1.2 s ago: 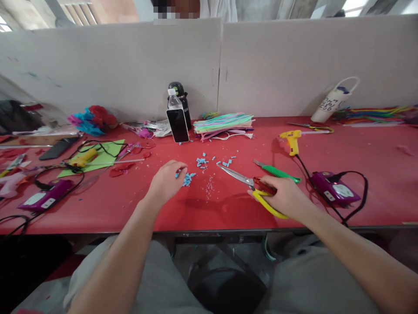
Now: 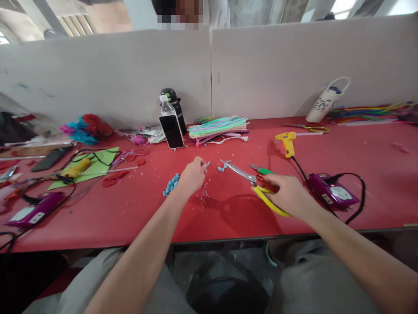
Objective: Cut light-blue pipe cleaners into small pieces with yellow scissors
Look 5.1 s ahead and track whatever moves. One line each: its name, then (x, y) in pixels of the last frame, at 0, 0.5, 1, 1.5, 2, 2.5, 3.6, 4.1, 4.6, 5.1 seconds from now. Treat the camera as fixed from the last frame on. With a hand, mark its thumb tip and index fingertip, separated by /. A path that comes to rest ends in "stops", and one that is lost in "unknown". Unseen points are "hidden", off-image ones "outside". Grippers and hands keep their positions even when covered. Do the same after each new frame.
yellow-handled scissors: (257, 183) (248, 193) (243, 196) (243, 196) (243, 196) (246, 198) stops
small light-blue pipe cleaner piece: (208, 164) (198, 174) (202, 174) (206, 176) stops
left hand: (203, 167)/(204, 168) (197, 177)/(197, 177) (202, 177)/(204, 183) (205, 179)/(206, 186) (205, 180)/(206, 186) (211, 185)/(210, 182) (206, 179)/(208, 186) stops
right hand: (259, 189)/(263, 190) (244, 204)/(260, 203) (241, 209)/(257, 207) (241, 208)/(257, 207) (242, 206)/(259, 208) (244, 204)/(255, 208) (240, 209)/(254, 211) stops

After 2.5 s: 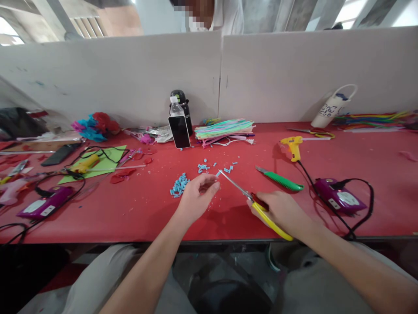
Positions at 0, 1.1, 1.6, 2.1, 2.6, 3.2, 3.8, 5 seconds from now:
small light-blue pipe cleaner piece: (218, 174) (217, 174) (218, 175) (217, 175) (218, 174) (217, 174) (217, 175) (209, 175)
left hand: (219, 185)/(218, 182) (215, 179)/(216, 185) (214, 179)/(216, 186) (215, 178)/(216, 185) (216, 179)/(216, 186) (215, 178)/(216, 185) (216, 179)/(216, 187) (207, 176)/(206, 189)

